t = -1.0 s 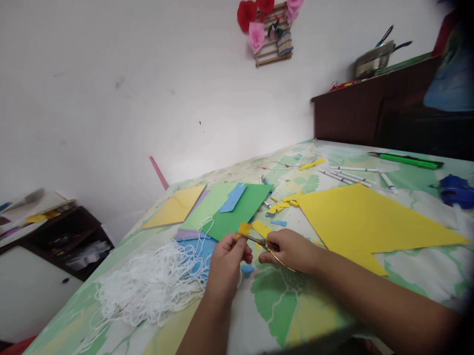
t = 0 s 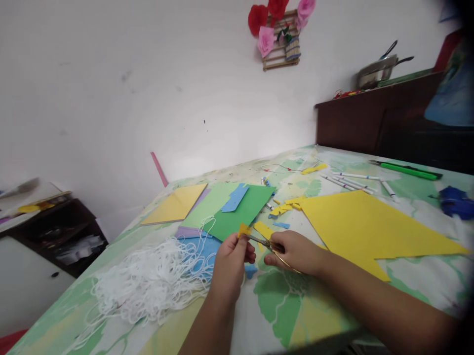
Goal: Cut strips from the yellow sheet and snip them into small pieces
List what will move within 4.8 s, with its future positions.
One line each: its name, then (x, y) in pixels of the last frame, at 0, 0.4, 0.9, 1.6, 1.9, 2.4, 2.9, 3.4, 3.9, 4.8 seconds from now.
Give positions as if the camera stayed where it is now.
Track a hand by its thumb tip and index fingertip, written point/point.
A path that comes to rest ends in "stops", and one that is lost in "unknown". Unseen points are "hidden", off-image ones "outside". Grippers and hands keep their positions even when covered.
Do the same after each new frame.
gold-handled scissors: (269, 246) (270, 246) (270, 246) (268, 245) (269, 245) (268, 245) (268, 245) (269, 245) (270, 246) (284, 219)
small yellow scrap: (244, 231) (249, 229) (249, 228) (246, 228) (249, 228) (249, 228) (248, 231) (247, 229) (247, 228) (265, 236)
left hand: (250, 233)/(252, 243) (252, 234)/(253, 246) (251, 234)/(252, 248) (245, 234)/(248, 250) (248, 236)/(251, 249) (249, 236)/(251, 247) (250, 237)/(251, 248) (248, 235)/(249, 248) (249, 235)/(251, 248) (269, 246)/(264, 250)
right hand: (265, 260)/(279, 256) (264, 260)/(278, 257) (263, 263)/(279, 259) (264, 264)/(278, 257) (264, 264)/(279, 258) (264, 264)/(280, 257) (264, 265)/(280, 257) (266, 263)/(280, 257) (266, 261)/(280, 257) (269, 234)/(276, 232)

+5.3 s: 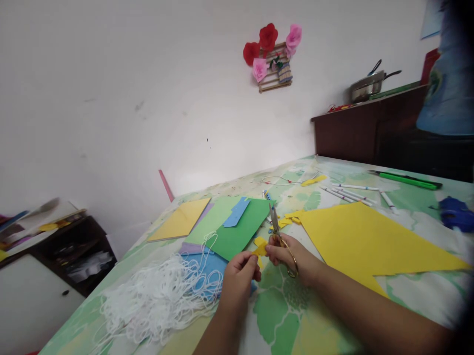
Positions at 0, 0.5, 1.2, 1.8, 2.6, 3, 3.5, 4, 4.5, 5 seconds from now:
gold-handled scissors: (278, 235) (263, 259) (264, 260) (265, 260) (266, 260) (267, 262) (267, 261) (266, 261) (267, 261) (270, 258)
small yellow scrap: (260, 250) (241, 242) (241, 241) (244, 242) (243, 240) (241, 241) (242, 241) (242, 241) (244, 240) (242, 244)
left hand: (258, 254)/(258, 260) (244, 249)/(243, 255) (243, 249)/(242, 256) (243, 249)/(243, 255) (243, 250)/(241, 253) (242, 251)/(240, 255) (244, 251)/(243, 253) (245, 251)/(243, 254) (244, 251)/(242, 254) (241, 251)/(239, 255)
right hand: (266, 247)/(273, 250) (260, 272)/(274, 271) (261, 272)/(276, 273) (262, 275)/(277, 274) (262, 277)/(277, 274) (262, 278)/(277, 275) (262, 278)/(277, 275) (262, 279)/(276, 276) (262, 281)/(276, 277) (262, 270)/(278, 268)

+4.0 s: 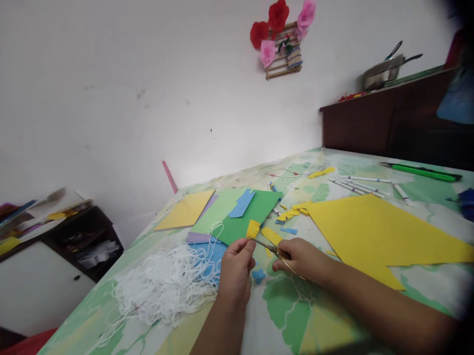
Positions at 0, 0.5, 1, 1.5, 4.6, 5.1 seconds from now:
gold-handled scissors: (276, 250) (276, 250) (280, 247) (287, 228) hidden outside
small yellow scrap: (253, 230) (254, 229) (252, 233) (268, 244) hidden hidden
large yellow sheet: (374, 233) (374, 233) (374, 233) (374, 233) (390, 339) (369, 331)
left hand: (255, 240)/(253, 243) (255, 239)/(252, 242) (251, 239)/(248, 244) (264, 244)/(262, 249) outside outside
right hand: (272, 267)/(286, 265) (272, 270)/(286, 266) (272, 258)/(288, 258) (274, 244)/(277, 239) unknown

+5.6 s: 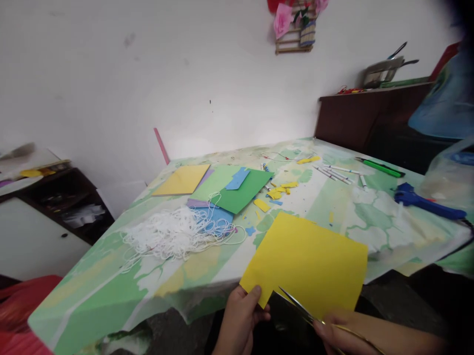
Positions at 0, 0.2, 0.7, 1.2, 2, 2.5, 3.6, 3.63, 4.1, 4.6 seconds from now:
gold-handled scissors: (305, 309) (300, 318) (293, 319) (290, 315) (292, 318) (295, 320) (276, 268) (274, 261) (289, 213) hidden
large yellow sheet: (311, 264) (309, 268) (309, 271) (308, 270) (308, 269) (307, 267) (305, 248) (306, 245) (329, 224) hidden
yellow rectangular strip: hidden hidden hidden hidden hidden hidden (257, 263) (257, 256) (271, 204) (287, 202)
left hand: (263, 285)/(265, 285) (260, 288)/(263, 287) (261, 294)/(264, 300) (265, 296)/(268, 298) (264, 296)/(268, 302) (264, 297)/(268, 300) (264, 268)/(270, 269) (263, 262)/(269, 262) (281, 211)/(284, 210) (291, 206)/(294, 206)

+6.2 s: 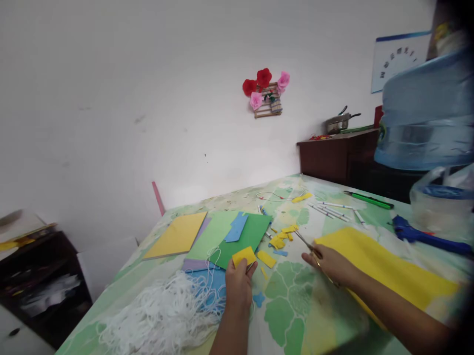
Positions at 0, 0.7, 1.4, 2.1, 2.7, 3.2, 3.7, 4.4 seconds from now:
gold-handled scissors: (312, 249) (263, 253) (264, 253) (260, 257) stops
large yellow sheet: (378, 271) (348, 247) stops
yellow rectangular strip: (244, 257) (245, 257) (242, 255) (244, 247) (246, 248) (246, 245) (245, 244) (242, 245)
left hand: (246, 258)/(242, 255) (248, 253)/(245, 251) (253, 252)/(250, 254) (250, 241)/(249, 240) (254, 242)/(250, 239) (257, 242)/(252, 239) (256, 241)/(253, 244) (252, 242)/(247, 241)
right hand: (302, 254)/(313, 261) (254, 258)/(257, 259) (258, 258)/(264, 261) (255, 259)/(259, 267) (256, 259)/(259, 267) (255, 262)/(260, 268) stops

